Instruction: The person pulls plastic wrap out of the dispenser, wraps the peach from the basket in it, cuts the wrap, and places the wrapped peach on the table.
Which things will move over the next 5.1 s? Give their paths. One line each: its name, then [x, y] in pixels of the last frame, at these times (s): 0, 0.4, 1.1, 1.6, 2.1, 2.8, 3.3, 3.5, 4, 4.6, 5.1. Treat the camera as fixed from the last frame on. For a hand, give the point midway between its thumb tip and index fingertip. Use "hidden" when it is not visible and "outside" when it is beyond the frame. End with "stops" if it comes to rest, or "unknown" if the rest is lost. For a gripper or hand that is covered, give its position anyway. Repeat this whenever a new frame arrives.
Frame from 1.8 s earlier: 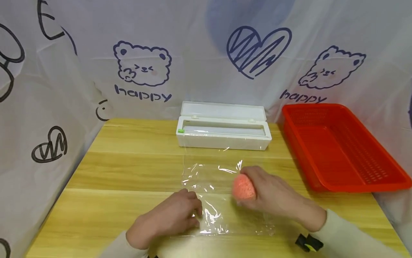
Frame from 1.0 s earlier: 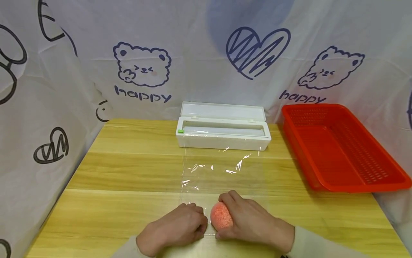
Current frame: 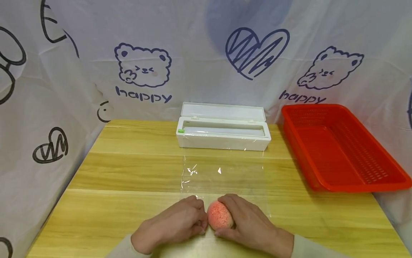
pink and yellow peach: [220, 216] [221, 219] [220, 211] [221, 205] [221, 202] [222, 193] [222, 192] [222, 190] [221, 188] [221, 185] [219, 183]
clear plastic wrap sheet: [223, 186] [223, 186] [223, 182] [223, 177] [223, 172] [223, 170] [225, 172] [226, 170] [224, 167] [222, 167] [219, 166]
left hand: [203, 226] [204, 223] [203, 218] [206, 211] [220, 198] [219, 187] [219, 182] [219, 180] [220, 179] [208, 173] [189, 162]
right hand: [215, 212] [219, 219] [217, 209] [219, 201] [218, 197] [222, 185] [240, 185] [239, 182] [226, 180] [217, 183] [216, 179]

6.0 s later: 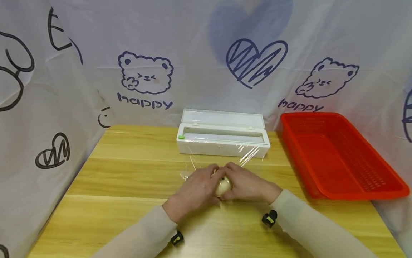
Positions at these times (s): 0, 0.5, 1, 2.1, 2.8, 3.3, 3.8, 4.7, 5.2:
pink and yellow peach: [221, 184] [222, 181] [220, 179] [217, 170] [218, 163] [218, 163] [219, 162] [217, 161] [215, 162]
clear plastic wrap sheet: [221, 161] [224, 163] [225, 165] [221, 160] [212, 160] [211, 159] [219, 159] [209, 158] [207, 159]
left hand: [222, 185] [218, 181] [217, 179] [211, 167] [193, 151] [201, 148] [219, 158] [198, 154] [181, 142]
right hand: [217, 181] [227, 178] [241, 174] [214, 169] [217, 161] stops

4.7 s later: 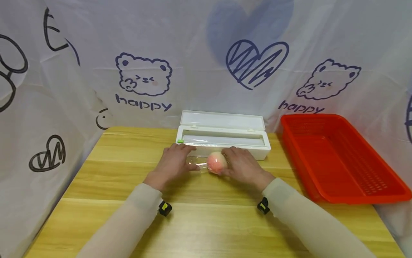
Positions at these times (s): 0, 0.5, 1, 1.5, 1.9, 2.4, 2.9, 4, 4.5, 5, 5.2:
clear plastic wrap sheet: [209, 161] [206, 163] [203, 163] [203, 163] [203, 163] [203, 163] [203, 163] [203, 163] [203, 163] [224, 164] [229, 163]
green slide cutter: [180, 141] [180, 141] [180, 141] [180, 141] [180, 141] [181, 140] [193, 142] [267, 144] stops
left hand: [197, 156] [180, 144] [183, 139] [184, 141] [184, 140] [185, 141] [184, 141] [184, 140] [184, 140] [193, 146] [213, 165]
right hand: [218, 161] [217, 161] [215, 158] [197, 146] [183, 141] [184, 142] [196, 143] [264, 145] [256, 149] [247, 165] [248, 166]

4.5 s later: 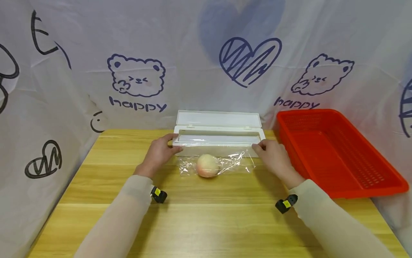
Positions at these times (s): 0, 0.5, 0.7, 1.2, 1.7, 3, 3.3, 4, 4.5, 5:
pink and yellow peach: [207, 166] [207, 166] [210, 166] [215, 172] [217, 173] [215, 174] [215, 175] [217, 173] [211, 175] [207, 178]
clear plastic wrap sheet: [218, 164] [219, 164] [224, 163] [229, 169] [226, 171] [207, 175] [207, 176] [225, 174] [229, 178] [225, 176]
left hand: [180, 141] [189, 146] [210, 164] [215, 171] [218, 172] [184, 166] [193, 159] [214, 172] [209, 175] [204, 178]
right hand: [252, 147] [244, 163] [245, 164] [256, 165] [226, 166] [213, 170] [214, 169] [223, 173] [249, 164] [245, 160]

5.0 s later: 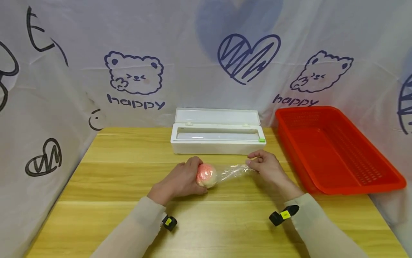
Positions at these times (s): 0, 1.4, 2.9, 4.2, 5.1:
pink and yellow peach: [206, 176] [202, 165] [211, 178] [221, 182] [216, 171]
clear plastic wrap sheet: [224, 173] [222, 156] [223, 169] [222, 181] [217, 170]
left hand: [203, 176] [201, 165] [212, 177] [217, 181] [216, 172]
right hand: [244, 158] [250, 143] [243, 142] [213, 161] [216, 161]

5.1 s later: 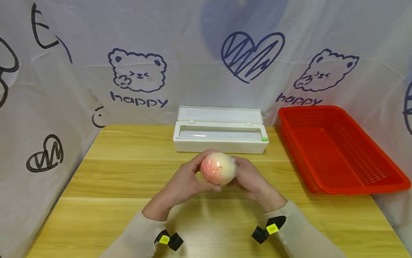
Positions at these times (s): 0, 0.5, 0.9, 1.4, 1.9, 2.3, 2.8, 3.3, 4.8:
pink and yellow peach: [218, 169] [220, 166] [218, 168] [215, 169] [226, 165] [232, 162] [231, 171] [227, 173] [215, 175]
clear plastic wrap sheet: [220, 168] [220, 166] [218, 168] [215, 169] [214, 178] [214, 164] [211, 169] [211, 169] [213, 175]
left hand: [218, 170] [220, 164] [218, 167] [216, 170] [204, 165] [193, 156] [193, 152] [199, 152] [215, 159]
right hand: [219, 160] [222, 145] [219, 147] [210, 151] [217, 158] [225, 153] [225, 161] [223, 163] [219, 165]

